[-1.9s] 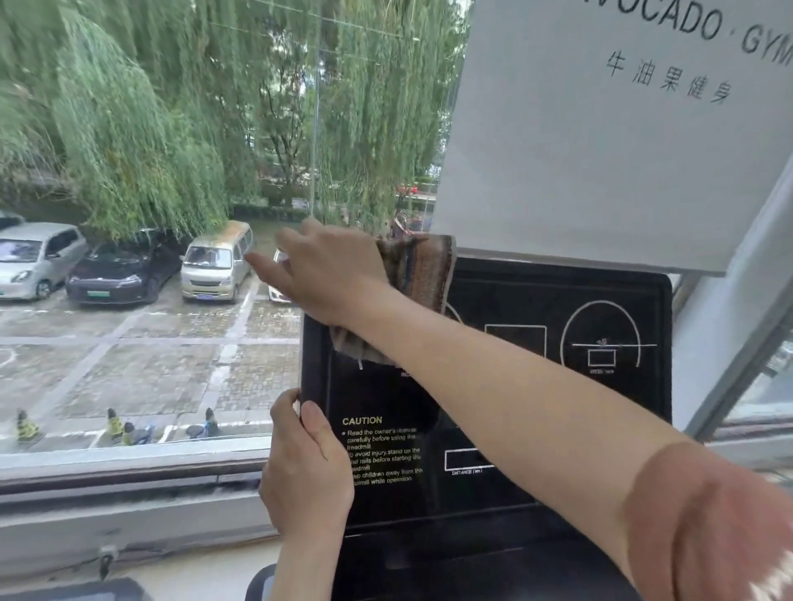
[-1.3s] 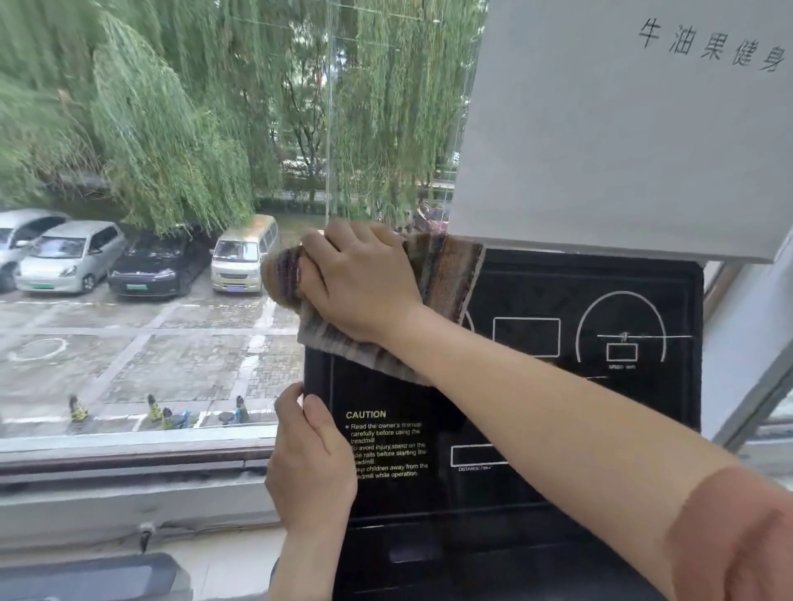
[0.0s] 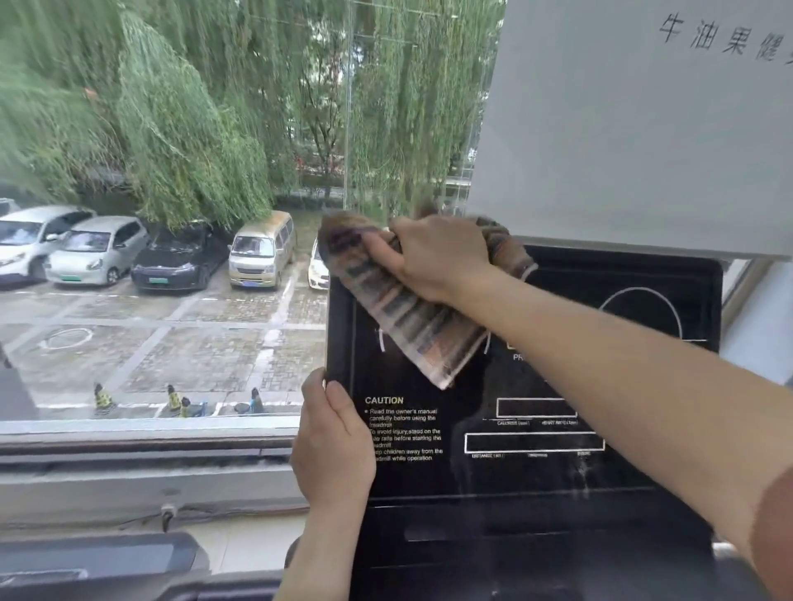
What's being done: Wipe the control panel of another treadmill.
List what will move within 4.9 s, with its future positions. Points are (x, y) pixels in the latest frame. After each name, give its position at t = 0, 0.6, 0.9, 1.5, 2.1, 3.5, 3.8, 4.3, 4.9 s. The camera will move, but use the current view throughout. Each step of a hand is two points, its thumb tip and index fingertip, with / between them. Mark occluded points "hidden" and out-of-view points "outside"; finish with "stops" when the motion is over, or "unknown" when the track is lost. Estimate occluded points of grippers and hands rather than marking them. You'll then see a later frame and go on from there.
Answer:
striped cleaning cloth: (424, 291) (544, 295) (432, 303) (590, 312) (659, 335) (652, 402) (620, 337) (605, 342) (519, 291)
left hand: (335, 386)/(323, 368) (329, 385)/(321, 375) (350, 386)/(321, 365) (598, 334)/(585, 288) (702, 254)/(663, 254) (638, 402)/(601, 348) (593, 337)/(567, 289) (563, 322)/(546, 280) (483, 252)/(465, 234)
right hand: (369, 236)/(398, 250) (493, 224)/(528, 264) (376, 259)/(381, 233) (553, 301)/(552, 248) (679, 267)/(681, 252) (654, 389)/(643, 346) (614, 326)/(624, 278) (604, 294)/(605, 254) (498, 240)/(503, 252)

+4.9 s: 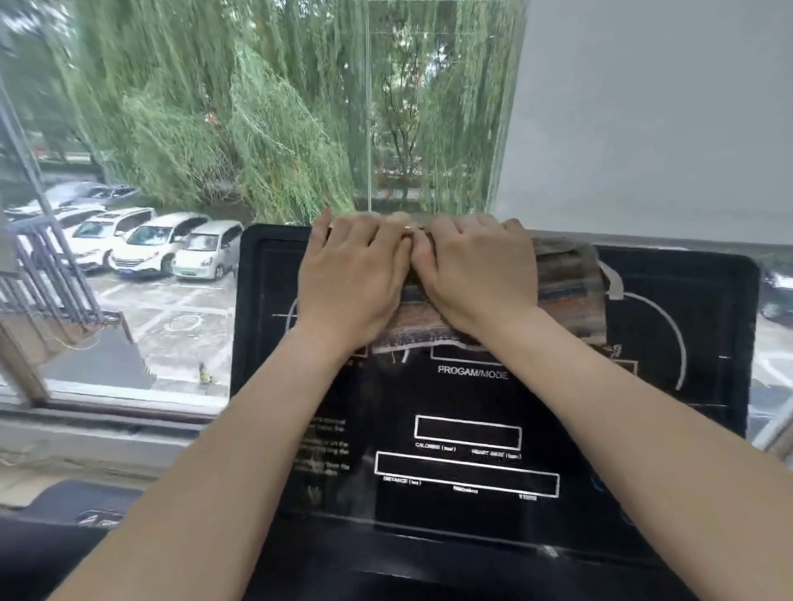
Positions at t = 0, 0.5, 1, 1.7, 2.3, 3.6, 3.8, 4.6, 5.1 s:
striped cleaning cloth: (458, 291) (348, 287) (240, 307) (303, 385) (361, 316) (486, 304) (340, 263) (290, 516) (296, 443)
left hand: (404, 244)/(399, 224) (241, 255)/(242, 225) (170, 242)/(187, 252) (250, 346)/(262, 332) (307, 333)/(312, 288) (239, 332)/(238, 292) (246, 333)/(243, 293) (227, 368)/(267, 355) (242, 389)/(254, 361)
right hand: (426, 231)/(446, 245) (290, 267)/(301, 214) (285, 323)/(281, 302) (282, 397)/(303, 334) (375, 321)/(394, 263) (470, 290)/(498, 253) (321, 253)/(347, 216) (281, 518)/(261, 450) (290, 450)/(277, 396)

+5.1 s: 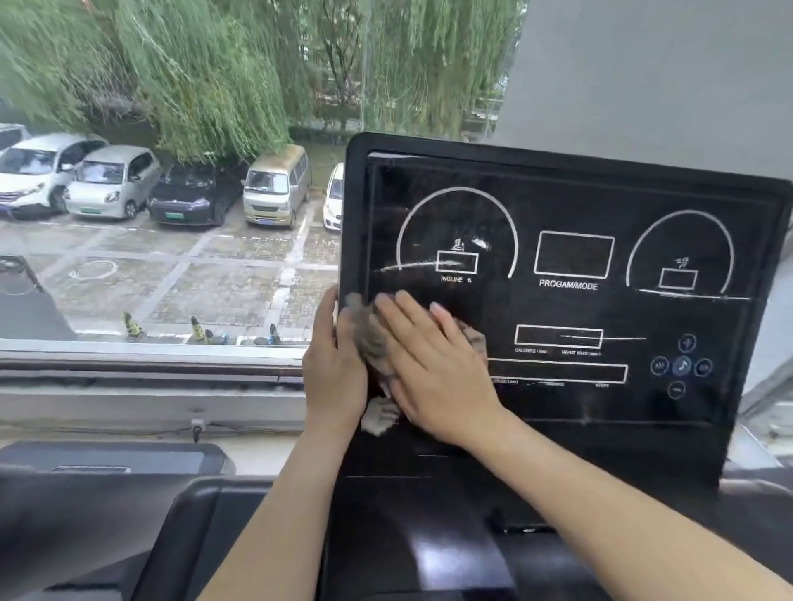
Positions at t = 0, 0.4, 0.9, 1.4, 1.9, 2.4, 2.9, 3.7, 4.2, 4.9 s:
striped cleaning cloth: (403, 359) (484, 148) (518, 218) (599, 275) (683, 312) (702, 341) (749, 315) (506, 168) (413, 156) (348, 195)
left hand: (341, 312)/(339, 286) (342, 311)/(332, 283) (366, 302)/(346, 268) (585, 328)/(591, 288) (675, 313)/(653, 281) (683, 376)/(702, 333) (757, 269)/(748, 264) (488, 120)/(456, 132) (355, 112)/(362, 148) (299, 236)/(315, 234)
right hand: (394, 366)/(379, 317) (494, 157)/(495, 96) (520, 220)/(507, 162) (583, 280)/(564, 226) (660, 314)/(645, 267) (710, 359)/(741, 319) (742, 277)/(736, 283) (521, 121)/(511, 136) (380, 99)/(391, 142) (348, 158)/(348, 111)

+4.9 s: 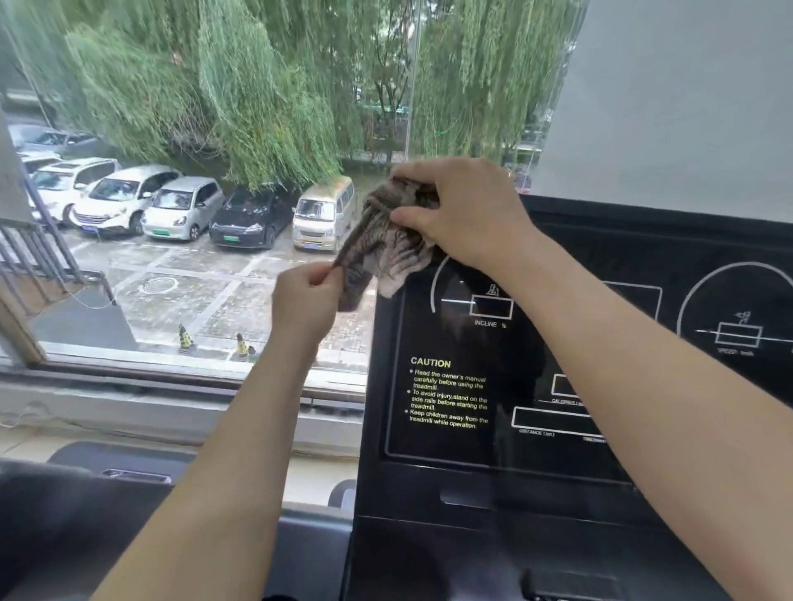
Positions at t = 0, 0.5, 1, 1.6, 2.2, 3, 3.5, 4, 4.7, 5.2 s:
striped cleaning cloth: (387, 238) (396, 348) (390, 461) (564, 547) (542, 487) (548, 396) (565, 322) outside (625, 286) outside
left hand: (339, 273)/(354, 272) (378, 282)/(374, 258) (404, 465)/(403, 419) (569, 541)/(579, 502) (471, 420)/(497, 402) (461, 389)/(471, 372) (496, 306)/(485, 277) outside/(791, 295) (590, 310)/(565, 261) outside
right hand: (389, 206)/(391, 163) (399, 322)/(389, 278) (432, 474)/(417, 465) (620, 534)/(591, 509) (597, 402)/(592, 425) (487, 357)/(509, 304) (501, 289)/(506, 236) (780, 293)/outside (564, 263)/(574, 206) (789, 319)/outside

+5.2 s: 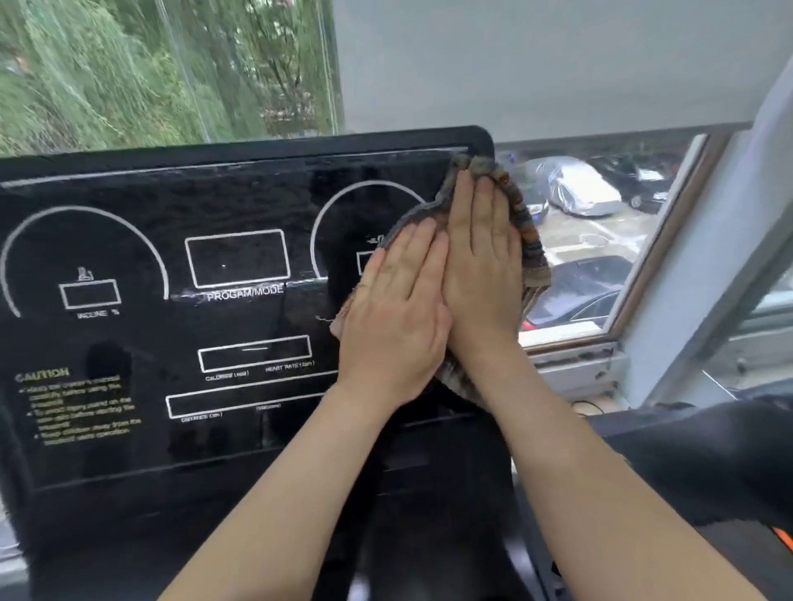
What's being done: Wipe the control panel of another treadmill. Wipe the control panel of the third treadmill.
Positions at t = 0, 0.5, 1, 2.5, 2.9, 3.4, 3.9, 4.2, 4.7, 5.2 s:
striped cleaning cloth: (458, 279) (476, 527) outside outside outside outside outside outside hidden hidden
left hand: (435, 289)/(434, 234) (485, 536)/(492, 474) outside outside outside outside outside unknown
right hand: (443, 232)/(472, 180) (474, 482)/(514, 428) outside/(501, 594) outside outside outside outside outside unknown

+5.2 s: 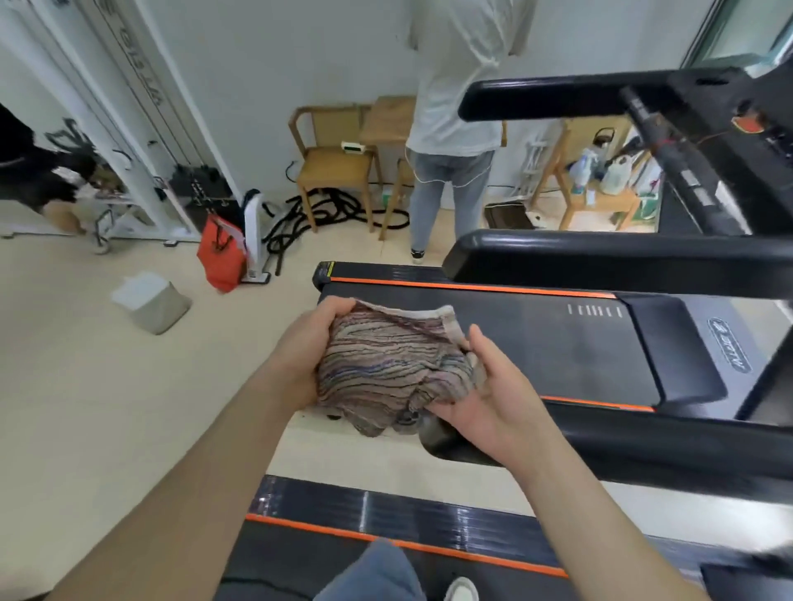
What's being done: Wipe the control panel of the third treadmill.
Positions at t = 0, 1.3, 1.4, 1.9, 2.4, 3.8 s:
striped cleaning cloth: (394, 366) (415, 93) (446, 75) (525, 77) (621, 85) (725, 106)
left hand: (358, 303)/(375, 319) (432, 12)/(427, 45) (451, 13)/(445, 42) (536, 18)/(523, 46) (623, 45)/(619, 52) (744, 93)/(747, 95)
right hand: (461, 330)/(416, 334) (429, 107)/(434, 115) (458, 91)/(464, 103) (569, 70)/(567, 67) (681, 72)/(677, 71) (739, 107)/(753, 105)

